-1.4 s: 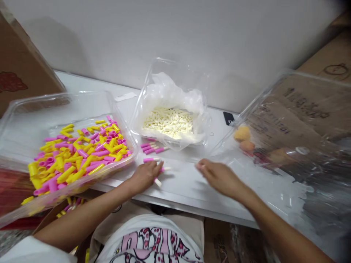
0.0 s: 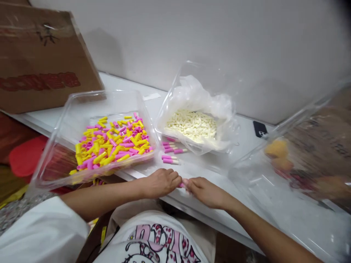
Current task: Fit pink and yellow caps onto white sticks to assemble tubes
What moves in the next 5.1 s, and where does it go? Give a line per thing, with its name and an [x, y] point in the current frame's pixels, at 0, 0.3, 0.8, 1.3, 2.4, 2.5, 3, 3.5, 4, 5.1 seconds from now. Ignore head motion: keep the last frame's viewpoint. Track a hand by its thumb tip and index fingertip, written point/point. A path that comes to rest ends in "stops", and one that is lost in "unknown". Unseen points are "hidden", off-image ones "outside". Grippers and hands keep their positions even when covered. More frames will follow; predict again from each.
pink and white tube: [182, 185] [173, 166] stops
bunch of pink and white tubes: hidden hidden hidden [137, 140] [158, 145] [143, 130] [136, 126] [141, 132] [154, 147] [124, 121]
left hand: [179, 184]/[176, 183] [174, 175]/[173, 161] [133, 145]/[127, 148] [140, 142]/[137, 147] [157, 150]/[156, 152] [145, 136]/[142, 137] [139, 127]/[136, 130] [148, 137]/[145, 145] [159, 156]/[152, 161] [136, 129]/[129, 134]
right hand: [185, 176]/[192, 191] [196, 142]/[199, 148] [200, 135]/[198, 132] [203, 138]/[203, 138] [180, 135]/[177, 140] [192, 122]/[190, 127] [190, 130]/[189, 129] [174, 135]/[171, 135] [169, 146]/[166, 149] [189, 130]/[190, 130]

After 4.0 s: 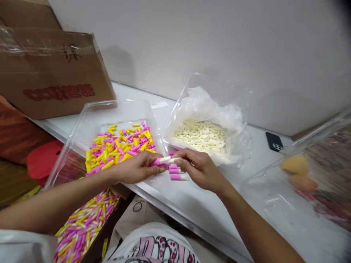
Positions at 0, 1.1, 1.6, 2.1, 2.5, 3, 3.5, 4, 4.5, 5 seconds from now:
bunch of pink and white tubes: [162, 161] [133, 131] [151, 152] [154, 163] [156, 166] [125, 148] [123, 132] [156, 161] [175, 194] [185, 188]
left hand: [167, 170]/[160, 174] [144, 140]/[137, 144] [164, 158]/[164, 163] [168, 166]/[171, 168] [154, 174]/[155, 173] [121, 153]/[120, 153] [137, 142]/[136, 138] [166, 172]/[159, 176] [176, 200]/[177, 202] [196, 197]/[186, 199]
right hand: [178, 160]/[174, 162] [197, 140]/[197, 140] [179, 158]/[175, 158] [181, 170]/[176, 169] [174, 165]/[171, 165] [200, 137]/[200, 140] [196, 136]/[195, 137] [179, 163]/[176, 166] [196, 191]/[194, 192] [267, 192]/[257, 191]

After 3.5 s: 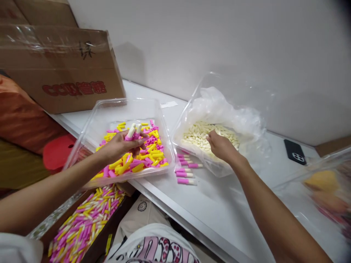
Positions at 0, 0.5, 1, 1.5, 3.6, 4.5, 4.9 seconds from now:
bunch of pink and white tubes: [134, 133] [167, 165] [184, 203] [195, 196] [191, 177] [196, 208] [190, 193]
left hand: [147, 143]/[146, 140] [177, 179]/[169, 182] [186, 209]/[187, 212] [207, 208]/[195, 207] [188, 184]/[193, 175] [199, 211]/[199, 214] [181, 189]/[190, 185]
right hand: [207, 140]/[206, 141] [192, 171]/[188, 173] [208, 202]/[205, 202] [286, 208]/[273, 205] unknown

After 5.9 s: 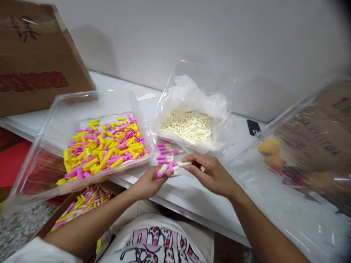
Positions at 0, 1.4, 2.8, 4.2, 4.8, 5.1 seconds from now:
bunch of pink and white tubes: [167, 170] [173, 171] [173, 170] [171, 189] [183, 172] [176, 167]
left hand: [175, 172]/[170, 179] [184, 175]/[180, 182] [172, 175]/[170, 170] [176, 167]/[178, 157] [177, 150]/[176, 144] [174, 151]/[173, 145]
right hand: [187, 167]/[182, 166] [246, 170]/[245, 163] [241, 172]/[236, 171] [174, 196]/[170, 185] [184, 176]/[183, 168] [178, 170]/[178, 158]

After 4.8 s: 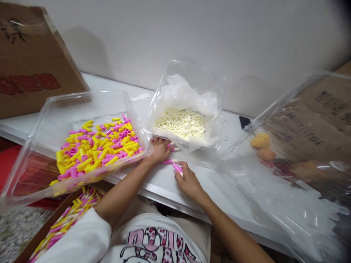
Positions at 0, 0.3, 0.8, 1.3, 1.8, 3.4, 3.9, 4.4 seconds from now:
bunch of pink and white tubes: [178, 169] [171, 164] [177, 159] [167, 165] [172, 166] [30, 239] hidden hidden
batch of pink and white tubes: [168, 147] [166, 147] [164, 147] [164, 146] [164, 146] [9, 256] hidden hidden
left hand: [171, 148]/[171, 142] [169, 148]/[168, 143] [167, 147]/[165, 143] [165, 145]/[164, 141] [165, 147]/[163, 144] outside/[12, 236] outside/[4, 161] [112, 152]/[116, 148]
right hand: [179, 172]/[178, 164] [173, 166]/[173, 155] [179, 163]/[178, 158] [171, 170]/[168, 168] [171, 161]/[175, 156] [24, 231]/[38, 225] [111, 208]/[113, 209] [150, 179]/[148, 180]

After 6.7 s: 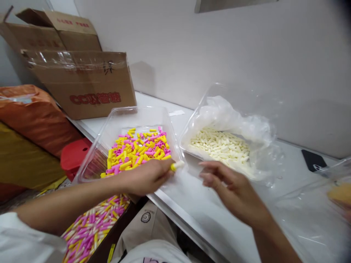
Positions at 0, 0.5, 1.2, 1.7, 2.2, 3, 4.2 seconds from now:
yellow and white tube: [177, 167] [165, 156] [158, 156] [185, 181] [163, 151] [162, 154] [147, 164]
pink and white tube: hidden hidden [165, 162] [192, 186] [182, 171] [169, 152] [151, 159]
left hand: [172, 172]/[170, 176] [163, 159]/[157, 162] [166, 165]/[159, 176] [194, 191]/[182, 196] [165, 159]/[161, 161] [177, 160]/[175, 167] [140, 162]/[142, 163]
right hand: [206, 173]/[202, 168] [214, 150]/[214, 151] [216, 149]/[213, 146] [201, 184]/[199, 188] [218, 155]/[216, 158] [210, 148]/[209, 152] [220, 152]/[221, 159]

